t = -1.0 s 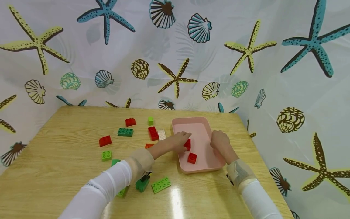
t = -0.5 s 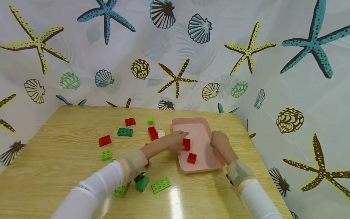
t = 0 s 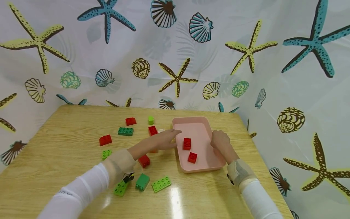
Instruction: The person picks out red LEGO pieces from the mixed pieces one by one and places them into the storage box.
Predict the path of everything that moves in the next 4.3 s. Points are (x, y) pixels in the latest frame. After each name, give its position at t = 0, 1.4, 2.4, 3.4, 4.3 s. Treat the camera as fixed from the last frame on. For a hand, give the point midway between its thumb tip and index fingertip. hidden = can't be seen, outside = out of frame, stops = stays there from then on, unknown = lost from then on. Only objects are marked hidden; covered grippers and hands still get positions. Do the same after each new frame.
red rectangular LEGO brick: (144, 161) (144, 161) (145, 161) (146, 159) (154, 155)
left hand: (181, 137) (160, 149) (153, 158) (150, 160) (160, 154)

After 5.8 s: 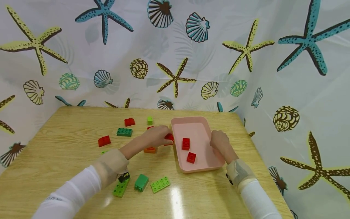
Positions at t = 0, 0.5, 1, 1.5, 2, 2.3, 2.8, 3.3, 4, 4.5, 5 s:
red rectangular LEGO brick: (169, 139) (173, 134) (179, 133) (181, 133) (181, 132) (181, 132) (181, 133) stops
left hand: (173, 139) (177, 134) (182, 134) (183, 133) (183, 133) (183, 132) (183, 133) (182, 134) (181, 133) (179, 130) (176, 130)

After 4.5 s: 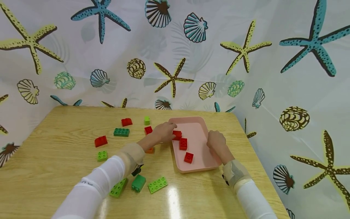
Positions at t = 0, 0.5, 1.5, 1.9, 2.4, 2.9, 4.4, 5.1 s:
long red LEGO brick: (148, 130) (148, 130) hidden hidden (151, 134) (151, 133) (153, 131) (160, 129)
left hand: (177, 130) (173, 130) (163, 127) (159, 130) (157, 131) (155, 131) (157, 129) (164, 127)

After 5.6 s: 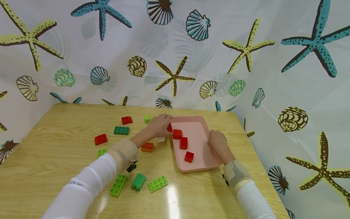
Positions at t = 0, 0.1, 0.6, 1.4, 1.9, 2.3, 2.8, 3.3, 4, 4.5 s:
long red LEGO brick: (170, 128) (170, 127) (177, 128) (183, 128) (187, 129) (191, 131) (193, 133) (193, 136) stops
left hand: (173, 125) (174, 125) (180, 125) (185, 125) (189, 125) (192, 127) (195, 129) (196, 132) stops

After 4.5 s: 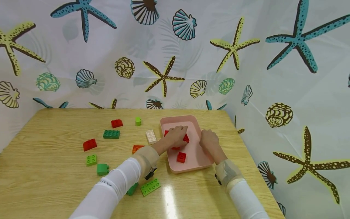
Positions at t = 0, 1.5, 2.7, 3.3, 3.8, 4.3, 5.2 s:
left hand: (188, 134) (176, 121) (150, 117) (140, 117) (130, 117) (127, 118) (123, 120)

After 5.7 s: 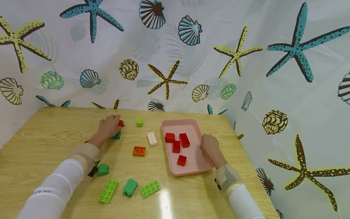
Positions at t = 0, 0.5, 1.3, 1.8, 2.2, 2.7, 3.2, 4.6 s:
red curved LEGO brick: (120, 123) (120, 123) (121, 124) (124, 123) (130, 122) (137, 122) (148, 124) (174, 134)
left hand: (124, 121) (123, 122) (122, 124) (126, 122) (132, 121) (139, 121) (149, 122) (174, 132)

